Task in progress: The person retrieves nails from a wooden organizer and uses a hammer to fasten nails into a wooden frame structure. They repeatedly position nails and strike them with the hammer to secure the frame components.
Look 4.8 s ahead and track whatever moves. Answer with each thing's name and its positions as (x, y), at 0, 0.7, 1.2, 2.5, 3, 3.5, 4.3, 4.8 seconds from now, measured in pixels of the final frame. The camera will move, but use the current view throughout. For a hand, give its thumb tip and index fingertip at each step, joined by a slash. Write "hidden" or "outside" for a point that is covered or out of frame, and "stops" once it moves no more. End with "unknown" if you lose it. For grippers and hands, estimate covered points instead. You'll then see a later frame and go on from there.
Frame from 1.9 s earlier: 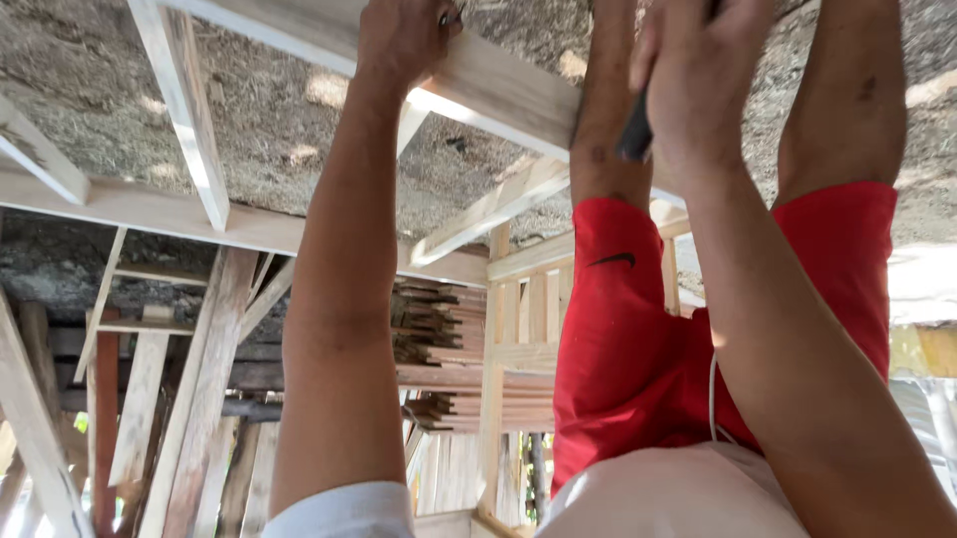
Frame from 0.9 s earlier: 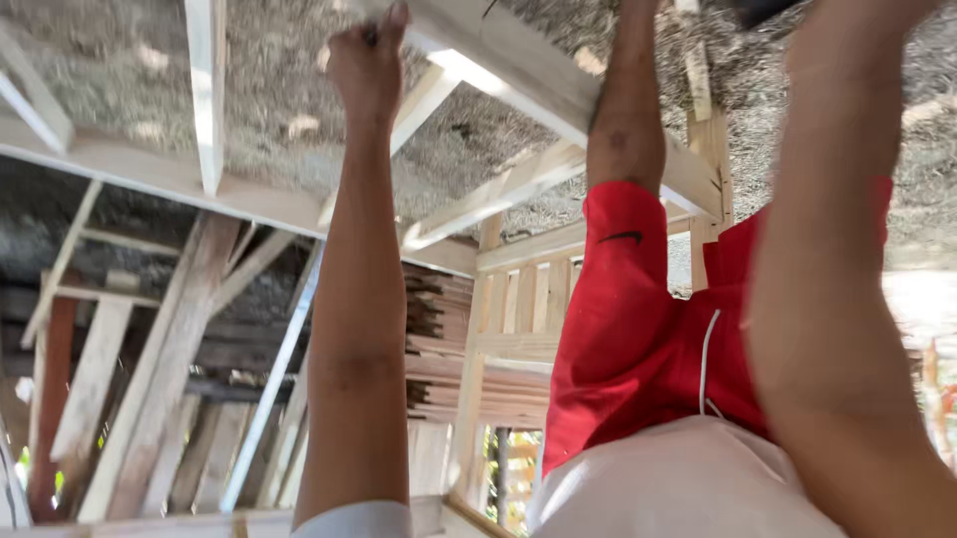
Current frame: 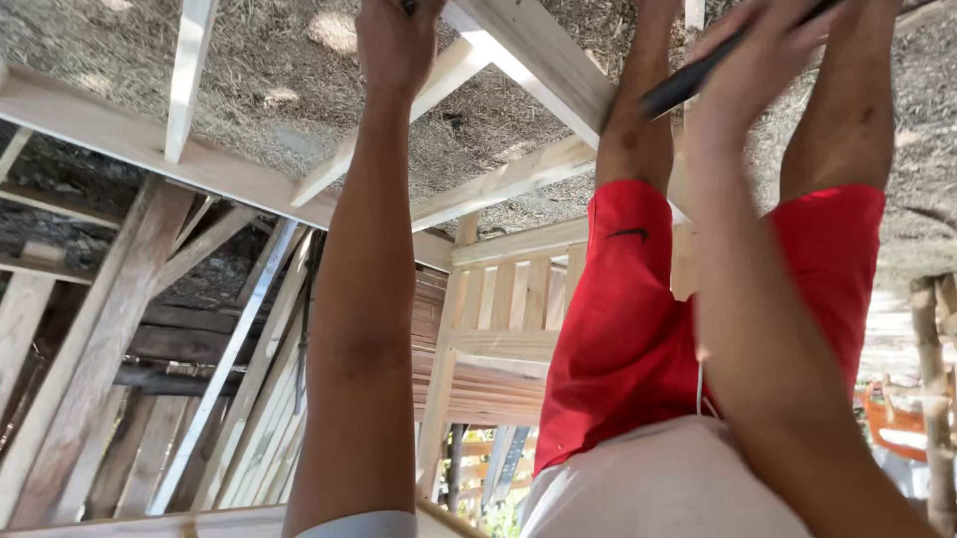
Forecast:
claw hammer with black handle: (721, 60) (758, 62) outside (760, 203) (788, 164) (725, 169) (812, 148) (691, 202)
bunch of dark nails: (407, 6) (591, 143) outside hidden hidden hidden (537, 140) hidden
left hand: outside/(430, 21) (555, 82)/(607, 89) outside unknown
right hand: outside/(728, 4) (711, 131)/(721, 125) outside (755, 215)/(736, 215) (772, 162)/(760, 155) (752, 149)/(738, 156) (827, 127)/(812, 129) (688, 165)/(677, 169)

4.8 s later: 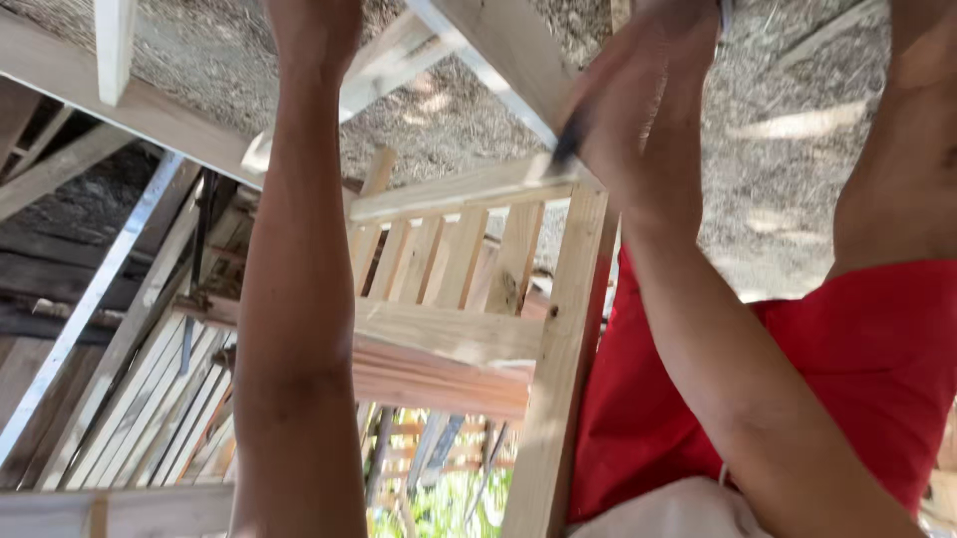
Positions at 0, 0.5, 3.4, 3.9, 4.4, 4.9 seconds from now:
claw hammer with black handle: (580, 123) (565, 55) (800, 54) (581, 155) (586, 45) (688, 95)
right hand: (573, 56)/(565, 70) (545, 89)/(558, 111) (770, 13)/(734, 21) (569, 61)/(563, 72) (564, 71)/(576, 96) (644, 138)/(671, 163)

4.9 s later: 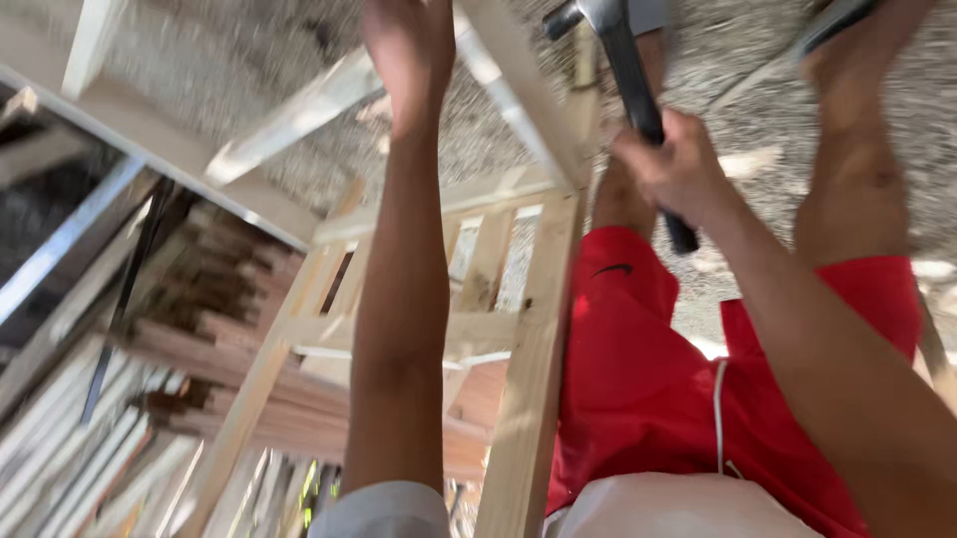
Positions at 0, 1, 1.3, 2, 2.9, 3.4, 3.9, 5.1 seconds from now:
claw hammer with black handle: (636, 93) (896, 294) (754, 236) (748, 219) (747, 214) (725, 211) (739, 236) (907, 404)
bunch of dark nails: hidden (772, 264) (680, 186) hidden hidden hidden hidden outside
left hand: outside (802, 297)/(802, 270) (688, 208)/(686, 199) (623, 159)/(618, 153) (615, 153)/(602, 154) (561, 148)/(528, 175) (557, 146)/(524, 162) outside
right hand: (603, 125)/(624, 148) (842, 299)/(842, 310) (743, 228)/(739, 227) (734, 236)/(720, 240) (752, 211)/(732, 216) (733, 204)/(711, 211) (759, 201)/(741, 196) (895, 392)/(865, 399)

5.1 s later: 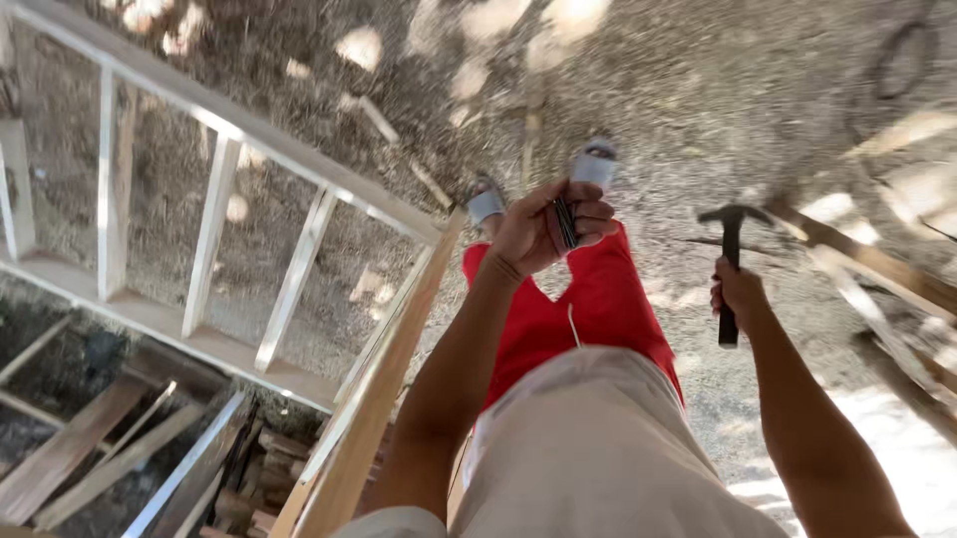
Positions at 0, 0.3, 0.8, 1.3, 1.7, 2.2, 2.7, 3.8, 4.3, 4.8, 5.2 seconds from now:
claw hammer with black handle: (731, 262) (757, 344) (815, 269) outside outside outside outside outside outside stops
bunch of dark nails: (565, 223) (653, 214) outside outside outside outside outside outside outside outside outside
left hand: (555, 181)/(589, 196) (686, 169)/(678, 222) unknown
right hand: (712, 258)/(708, 279) (740, 332)/(732, 353) (806, 259)/(778, 274) outside outside outside outside outside outside unknown

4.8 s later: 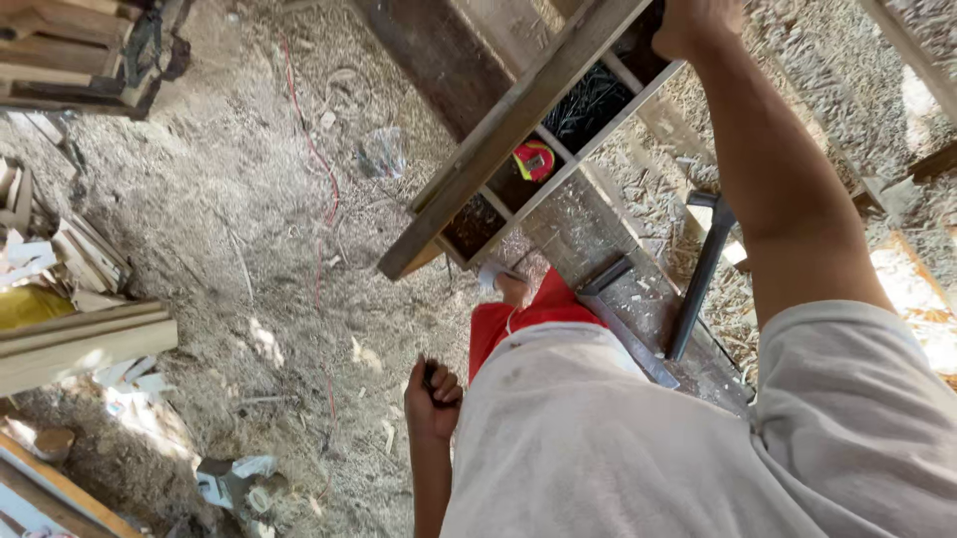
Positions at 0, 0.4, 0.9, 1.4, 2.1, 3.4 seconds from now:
bunch of dark nails: (432, 380) (429, 366) (429, 348) (435, 334) (531, 238) (493, 265)
left hand: (419, 356)/(431, 367) (415, 346)/(428, 356) (418, 325)/(432, 334) (425, 312)/(438, 322) (511, 208)/(538, 213) (478, 231)/(498, 243)

